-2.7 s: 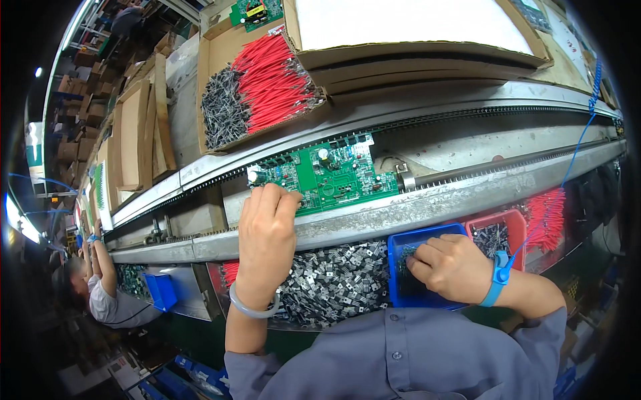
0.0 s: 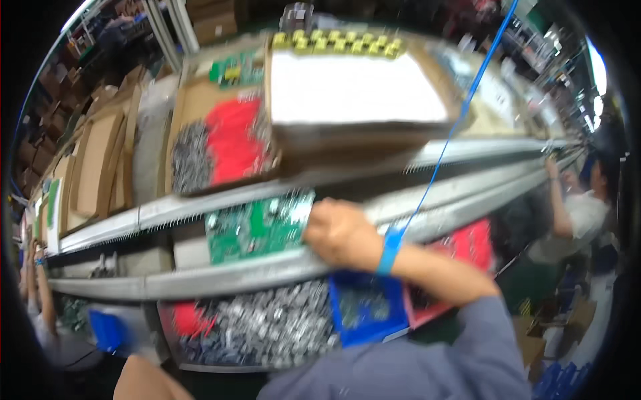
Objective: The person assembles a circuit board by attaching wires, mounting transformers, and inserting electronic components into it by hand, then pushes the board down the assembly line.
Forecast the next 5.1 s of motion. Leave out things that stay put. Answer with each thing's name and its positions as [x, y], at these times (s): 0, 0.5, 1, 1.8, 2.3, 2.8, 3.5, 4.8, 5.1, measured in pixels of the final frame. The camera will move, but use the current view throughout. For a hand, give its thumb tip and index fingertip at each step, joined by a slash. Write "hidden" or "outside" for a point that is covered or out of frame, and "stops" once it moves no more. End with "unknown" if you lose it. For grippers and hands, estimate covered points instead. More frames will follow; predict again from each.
right hand: [317, 242]/[319, 238] [320, 254]/[321, 249] [318, 249]/[318, 245] [319, 244]/[318, 242] [318, 248]/[319, 245] [318, 246]/[314, 242] [324, 252]/[323, 248] [309, 322]/[307, 314] [311, 324]/[307, 314]

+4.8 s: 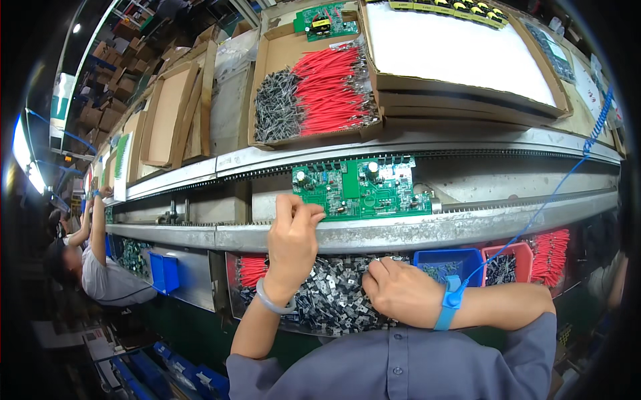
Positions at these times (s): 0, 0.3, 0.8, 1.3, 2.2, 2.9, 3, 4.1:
small metal terminal tab: hidden hidden hidden hidden [354, 285] [372, 218] [374, 216] [369, 212]
left hand: [319, 216]/[316, 213] [318, 214]/[315, 211] [320, 219]/[319, 214] [351, 305]/[356, 288] [345, 283]/[348, 280] [360, 223]/[368, 215] stops
right hand: [379, 293]/[380, 285] [381, 295]/[380, 285] [381, 298]/[378, 289] [410, 229]/[413, 224] [397, 211]/[400, 209] [366, 295]/[369, 288] [366, 295]/[369, 288] [369, 291]/[367, 282]

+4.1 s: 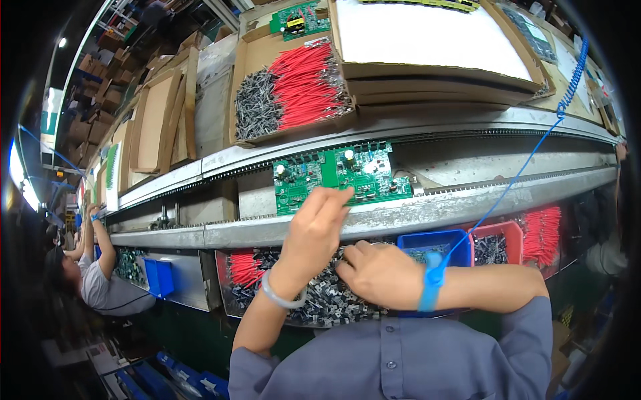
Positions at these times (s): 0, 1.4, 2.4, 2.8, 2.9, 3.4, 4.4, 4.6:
small metal terminal tab: [350, 199] [321, 199] hidden hidden hidden hidden hidden hidden
small metal terminal tab: hidden [344, 270] [322, 272] [285, 261] [285, 261] [261, 244] [296, 206] [300, 204]
left hand: [344, 210]/[348, 200] [338, 283]/[340, 278] [315, 277]/[317, 270] [280, 266]/[279, 259] [279, 266]/[278, 259] [256, 250]/[254, 242] [290, 208]/[288, 204] [291, 208]/[291, 202]
right hand: [356, 279]/[355, 271] [348, 258]/[339, 248] [316, 202]/[317, 199] [318, 203]/[316, 198] [318, 204]/[315, 199] [299, 295]/[295, 286] [304, 308]/[298, 301] [309, 304]/[300, 298]

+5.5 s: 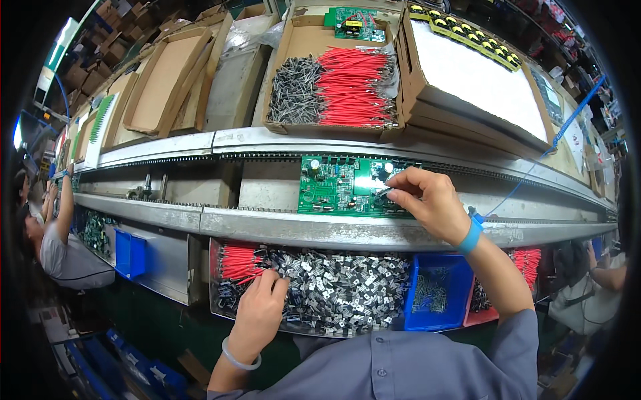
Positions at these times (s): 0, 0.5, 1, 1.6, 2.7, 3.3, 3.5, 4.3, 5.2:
black cylindrical capacitor: hidden [293, 292] [298, 288] [308, 292] [315, 210] [325, 196] [326, 194] [319, 196] [327, 195]
left hand: [282, 295]/[286, 282] [285, 296]/[290, 284] [294, 296]/[298, 282] [305, 299]/[310, 285] [310, 216]/[312, 202] [320, 196]/[321, 189] [320, 195]/[319, 189] [315, 199]/[315, 190] [320, 200]/[326, 191]
right hand: [391, 195]/[391, 185] [390, 194]/[391, 187] [387, 197]/[389, 191] [384, 197]/[388, 191] [407, 206]/[408, 204] [399, 210]/[401, 207] stops

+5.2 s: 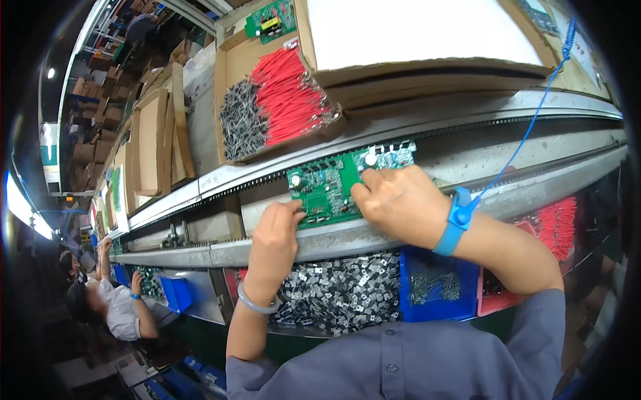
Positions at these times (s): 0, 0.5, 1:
left hand: [298, 215]/[298, 206] [284, 232]/[282, 201] [298, 235]/[296, 216]
right hand: [370, 203]/[372, 198] [413, 89]/[426, 75] outside

